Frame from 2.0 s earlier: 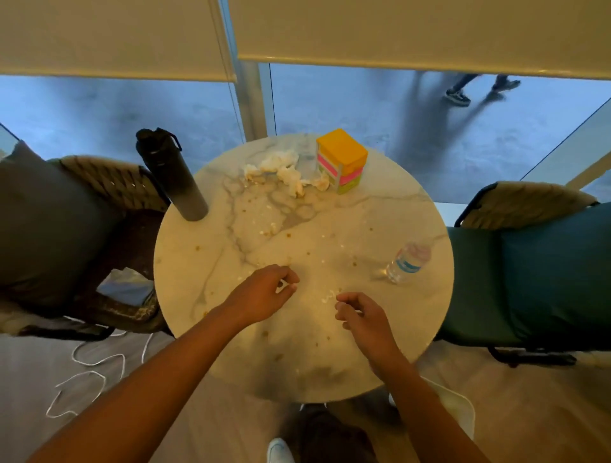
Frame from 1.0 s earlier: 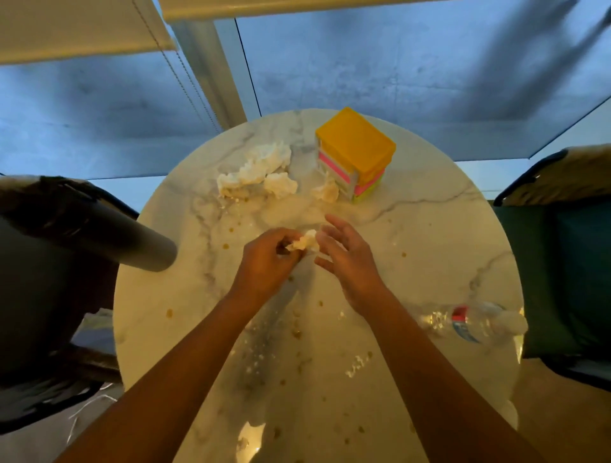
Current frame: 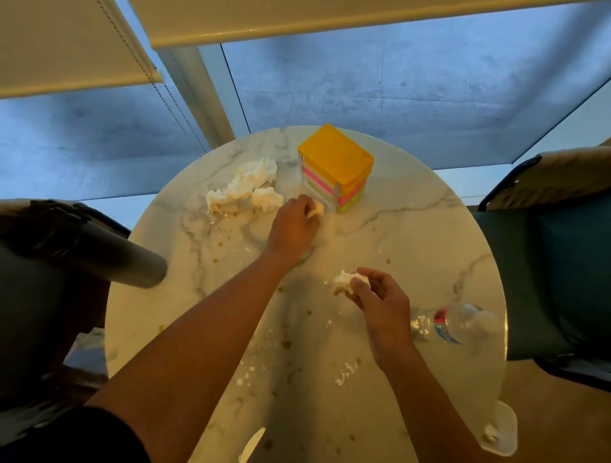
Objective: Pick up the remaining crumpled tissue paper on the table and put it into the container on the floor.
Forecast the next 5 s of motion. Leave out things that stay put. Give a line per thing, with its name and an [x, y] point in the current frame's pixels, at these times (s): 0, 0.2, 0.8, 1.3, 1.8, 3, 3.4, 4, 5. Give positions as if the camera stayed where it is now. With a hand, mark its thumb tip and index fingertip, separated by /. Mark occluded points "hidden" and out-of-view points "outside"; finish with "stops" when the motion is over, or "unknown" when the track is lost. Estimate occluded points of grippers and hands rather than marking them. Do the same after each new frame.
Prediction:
small crumpled white tissue: [348, 282] [357, 284] [336, 409] outside outside outside hidden hidden hidden
small crumpled stained tissue: [315, 209] [304, 247] [272, 381] outside outside [504, 454] hidden hidden hidden
left hand: [314, 216]/[310, 213] [308, 256]/[298, 252] [281, 384]/[279, 380] outside outside [509, 459]/[503, 450] [471, 425]/[470, 418] [464, 419]/[470, 415] outside
right hand: [356, 280]/[358, 270] [356, 279]/[364, 271] [343, 366]/[348, 357] outside outside [542, 457]/[536, 447] [492, 423]/[485, 418] [484, 430]/[481, 421] outside

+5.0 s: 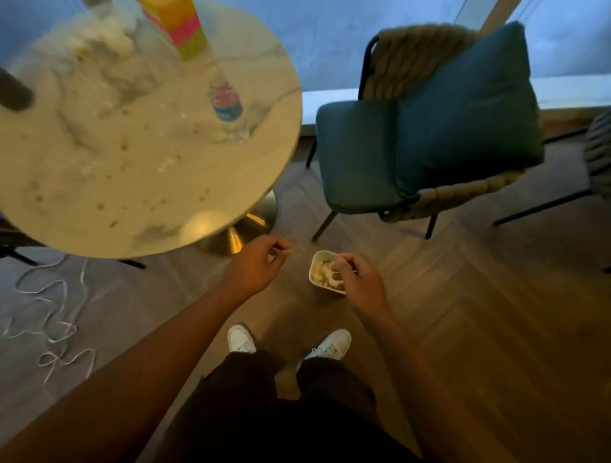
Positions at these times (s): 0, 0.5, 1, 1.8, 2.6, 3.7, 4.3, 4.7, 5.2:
crumpled white tissue ball: [119, 43] [119, 43] [119, 43] [119, 43] [118, 63] [125, 85] [102, 90] [126, 128] [209, 205]
crumpled white tissue: [95, 35] [95, 35] [95, 35] [95, 35] [95, 35] [57, 25] [64, 73] [82, 106] [169, 193]
left hand: [287, 251]/[290, 249] [144, 244]/[147, 241] [65, 218]/[71, 215] [81, 62]/[86, 64] [90, 44]/[95, 43] [48, 27]/[51, 23] [61, 81]/[66, 70] [83, 105]/[95, 106] [173, 195]/[181, 190]
right hand: [338, 258]/[332, 258] [197, 225]/[193, 227] [125, 195]/[118, 198] [105, 89]/[101, 93] [105, 53]/[102, 49] [109, 66]/[112, 65] [69, 78]/[81, 70] [102, 123]/[100, 109] [201, 203]/[185, 192]

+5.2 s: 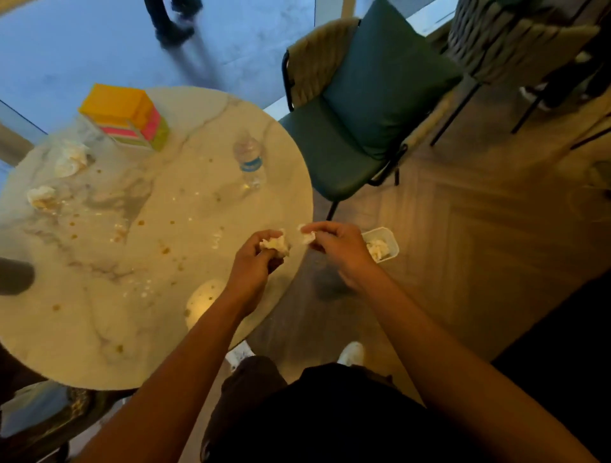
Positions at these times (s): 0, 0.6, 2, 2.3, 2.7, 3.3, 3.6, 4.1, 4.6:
crumpled white tissue ball: [307, 235] [396, 208] hidden hidden hidden hidden hidden hidden hidden
crumpled white tissue: [275, 245] [358, 217] [365, 258] [368, 254] hidden hidden hidden hidden hidden
left hand: [276, 247]/[283, 236] [358, 219]/[351, 212] [359, 261]/[358, 259] [361, 253]/[362, 250] [365, 212]/[363, 210] [259, 275]/[259, 269] [193, 338]/[197, 331] [134, 319]/[134, 314] [77, 233]/[79, 227]
right hand: [312, 233]/[301, 230] [385, 214]/[396, 207] [379, 252]/[376, 255] [384, 249]/[379, 251] [392, 211]/[386, 211] [305, 244]/[301, 240] [244, 285]/[238, 281] [174, 254]/[167, 254] [114, 227]/[109, 228]

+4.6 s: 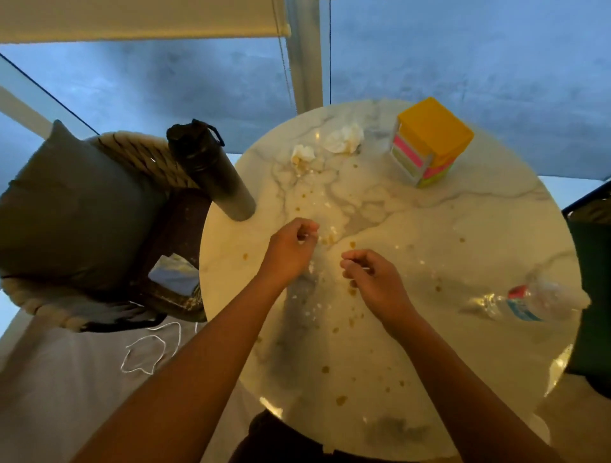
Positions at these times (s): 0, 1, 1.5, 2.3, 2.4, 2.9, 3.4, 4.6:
crumpled brown-stained tissue: [304, 157] [344, 187] [356, 214] [362, 235] [358, 249] [371, 302] [382, 388] outside
large crumpled white tissue: [344, 139] [344, 139] [350, 136] [330, 228] [328, 249] [340, 286] [335, 361] outside
left hand: [314, 232]/[318, 226] [335, 186]/[338, 178] [342, 150]/[347, 139] [321, 216]/[326, 205] [322, 248]/[322, 234] [337, 306]/[334, 288] [331, 395]/[335, 378] outside
right hand: [347, 259]/[342, 256] [349, 184]/[349, 179] [360, 205]/[365, 200] [371, 236]/[371, 230] [367, 250]/[367, 245] [371, 315]/[381, 311] [375, 420]/[384, 407] outside

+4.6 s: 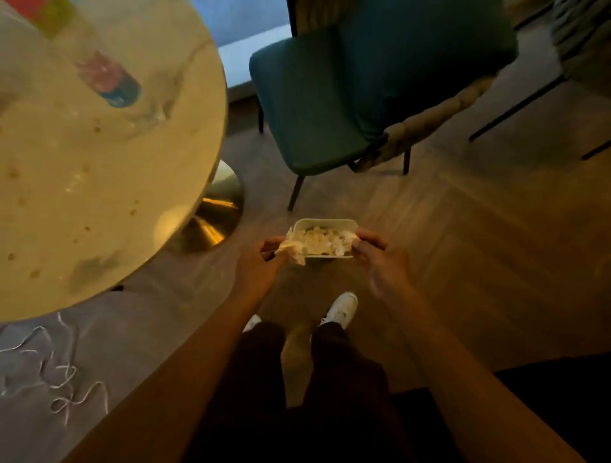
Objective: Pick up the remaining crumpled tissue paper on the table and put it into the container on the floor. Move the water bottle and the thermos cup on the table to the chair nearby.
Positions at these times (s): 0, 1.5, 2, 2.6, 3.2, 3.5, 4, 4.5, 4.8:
clear plastic water bottle: [116, 88] [116, 88] [116, 88] [116, 88] [116, 88] [116, 88] [123, 84] [54, 113] outside
left hand: [292, 249]/[290, 239] [322, 249]/[325, 242] [315, 236]/[317, 225] [177, 249]/[176, 239] [43, 148]/[39, 134] [87, 106]/[61, 71] [111, 91]/[97, 50] [37, 118]/[17, 77] outside
right hand: [352, 244]/[354, 234] [339, 246]/[331, 244] [350, 219]/[343, 215] [229, 225]/[222, 220] [135, 187]/[137, 175] [127, 145]/[153, 114] [120, 113]/[143, 89] [61, 148]/[85, 115] outside

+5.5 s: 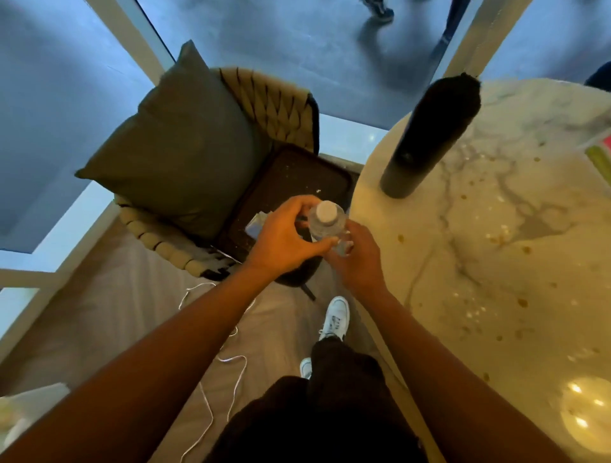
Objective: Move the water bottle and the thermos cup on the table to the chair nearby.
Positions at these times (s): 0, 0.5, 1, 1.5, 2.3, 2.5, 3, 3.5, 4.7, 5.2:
clear plastic water bottle: [328, 226] [274, 175] [286, 156] [286, 150] stops
black and grey thermos: [430, 136] [430, 136] [430, 136] [430, 136] [430, 136] [433, 139] [427, 138] [363, 87] [317, 151] [302, 124]
left hand: [332, 241]/[319, 206] [277, 182]/[264, 161] [288, 162]/[280, 144] [289, 158]/[279, 136] [362, 150]/[368, 122] [413, 157]/[424, 104] [440, 151]/[441, 100] [374, 94]/[366, 46] [320, 163]/[314, 139] [307, 135]/[307, 113]
right hand: [331, 236]/[343, 222] [278, 195]/[287, 183] [288, 170]/[293, 163] [288, 165]/[294, 158] [360, 198]/[381, 194] [383, 182]/[429, 184] [392, 168]/[420, 151] [338, 140]/[372, 109] [314, 175]/[323, 164] [309, 182]/[315, 174]

